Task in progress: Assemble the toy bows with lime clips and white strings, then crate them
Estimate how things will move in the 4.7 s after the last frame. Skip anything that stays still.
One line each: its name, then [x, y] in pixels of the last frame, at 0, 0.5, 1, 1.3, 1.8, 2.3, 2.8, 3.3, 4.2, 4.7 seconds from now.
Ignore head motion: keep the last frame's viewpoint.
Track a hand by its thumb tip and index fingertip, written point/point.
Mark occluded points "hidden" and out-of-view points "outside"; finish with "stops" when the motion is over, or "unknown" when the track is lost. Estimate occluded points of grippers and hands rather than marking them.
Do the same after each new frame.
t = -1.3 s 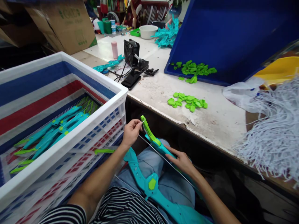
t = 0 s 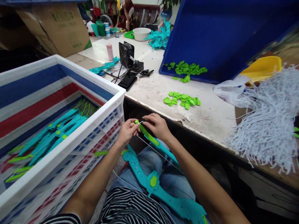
teal and lime toy bow: [170, 155] [173, 160] [181, 162] [182, 162] [182, 163] [183, 163] [180, 163] stops
teal and lime toy bow: [153, 182] [153, 182] [153, 182] [153, 182] [153, 182] [153, 182] [148, 188] [156, 193] [158, 201] [158, 201]
white bow string: [164, 159] [147, 118] [173, 160] [218, 177] [222, 186] [207, 205] [176, 208] stops
white bow string: [119, 178] [119, 178] [119, 178] [119, 178] [119, 178] [119, 178] [119, 178] [124, 203] [108, 195] [113, 201]
left hand: [142, 122]/[138, 121] [139, 129]/[140, 129] [137, 120]/[136, 121] [141, 121]/[138, 122] [140, 121]/[139, 122] [141, 129]/[141, 130] [114, 171]/[113, 174] [106, 172]/[104, 175] [107, 146]/[106, 149] [108, 145]/[107, 147]
right hand: [144, 122]/[142, 120] [160, 106]/[160, 109] [139, 128]/[137, 130] [141, 122]/[139, 124] [141, 123]/[137, 122] [144, 126]/[143, 129] [115, 153]/[111, 151] [104, 162]/[96, 156] [119, 160]/[118, 146] [120, 159]/[119, 145]

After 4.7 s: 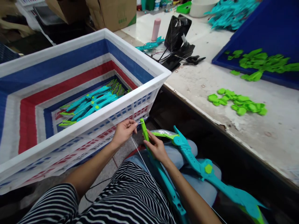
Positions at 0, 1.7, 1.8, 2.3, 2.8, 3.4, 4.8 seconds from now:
teal and lime toy bow: [206, 169] [206, 169] [206, 169] [206, 169] [206, 169] [206, 169] [199, 178]
teal and lime toy bow: [170, 190] [177, 195] [175, 189] [172, 167] [170, 181] [180, 204] [186, 183]
white bow string: [215, 212] [215, 212] [215, 212] [215, 212] [215, 212] [215, 212] [222, 167]
white bow string: [146, 167] [168, 118] [161, 117] [165, 185] [166, 182] [160, 182] [204, 163]
left hand: [141, 123]/[137, 125] [149, 128]/[153, 129] [154, 126]/[155, 127] [147, 118]/[144, 118] [152, 120]/[147, 122] [151, 128]/[148, 128] [174, 166]/[185, 157]

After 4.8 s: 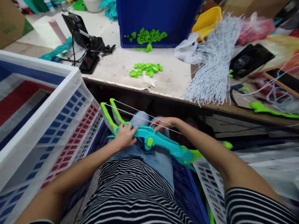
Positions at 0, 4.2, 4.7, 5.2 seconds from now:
left hand: [135, 137]/[138, 126] [202, 124]/[196, 120] unknown
right hand: [153, 131]/[150, 130] outside outside unknown

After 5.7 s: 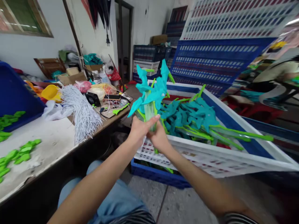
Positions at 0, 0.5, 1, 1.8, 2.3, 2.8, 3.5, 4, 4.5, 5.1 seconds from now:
teal and lime toy bow: [154, 90] [85, 126] outside [61, 193] [76, 190] [69, 187] [72, 179] [75, 181] stops
teal and lime toy bow: [149, 93] [76, 147] outside outside [77, 220] [79, 210] stops
teal and lime toy bow: [160, 92] [102, 146] outside [99, 214] stops
lime plastic clip: hidden hidden hidden hidden hidden hidden [58, 148] [60, 151] [75, 183] [75, 181]
left hand: [158, 117]/[148, 110] [47, 199]/[56, 173] outside outside [80, 221]/[77, 201] [81, 202]/[82, 190] [68, 189]/[69, 183] [74, 179]/[76, 178] [73, 174]/[75, 179] [74, 174]/[77, 179]
right hand: [142, 127]/[146, 119] outside/[43, 205] outside [70, 191]/[62, 184] [84, 186]/[75, 181] [32, 162]/[33, 160] [56, 153]/[56, 149] [58, 153]/[59, 151] [76, 186]/[73, 185] [77, 184]/[74, 185]

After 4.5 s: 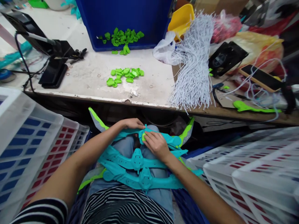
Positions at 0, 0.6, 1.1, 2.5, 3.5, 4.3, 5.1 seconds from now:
teal and lime toy bow: [145, 136] [145, 136] [146, 134] [147, 133] [145, 141] [140, 144] [143, 135]
left hand: [148, 130]/[144, 132] [148, 130]/[144, 133] [148, 136]/[143, 133] [146, 139]/[146, 131] [182, 140]/[174, 138] [153, 138]/[152, 127] [143, 131]/[142, 124]
right hand: [144, 141]/[141, 136] [144, 139]/[141, 136] [143, 138]/[147, 126] [142, 140]/[145, 123] [183, 145]/[180, 135] [186, 135]/[182, 130] [146, 88]/[145, 92]

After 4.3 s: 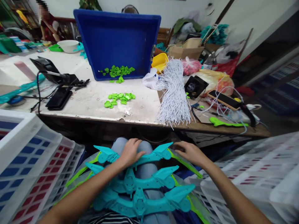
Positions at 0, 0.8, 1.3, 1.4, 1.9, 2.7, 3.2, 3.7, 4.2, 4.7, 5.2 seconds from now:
teal and lime toy bow: [133, 159] [136, 150] [135, 151] [135, 151] [134, 153] [130, 152] [123, 152] [125, 149] [125, 149] [126, 148] [128, 149]
lime plastic clip: hidden [138, 113] [140, 115] [137, 125] [135, 151] [129, 151] [127, 149] [126, 147] [126, 147] [126, 147] [128, 148]
white bow string: hidden hidden hidden hidden hidden [171, 125] [174, 143] [194, 140] [189, 139] [181, 139] [148, 152]
left hand: [145, 153]/[144, 142] [136, 147]/[135, 140] [139, 142]/[139, 145] [138, 140]/[137, 145] [140, 145]/[135, 148] [133, 146]/[132, 143] [137, 152]/[139, 145] [169, 160]/[170, 162] [179, 160]/[179, 160] [181, 159]/[183, 162] [107, 138]/[103, 141]
right hand: [174, 149]/[171, 144] [137, 108]/[136, 111] [138, 118]/[138, 116] [136, 129]/[135, 125] [134, 153]/[133, 149] [167, 129]/[166, 127] [180, 162]/[178, 161] [192, 158]/[189, 159] [188, 155]/[186, 157] [186, 159]/[186, 155] [188, 165]/[193, 154]

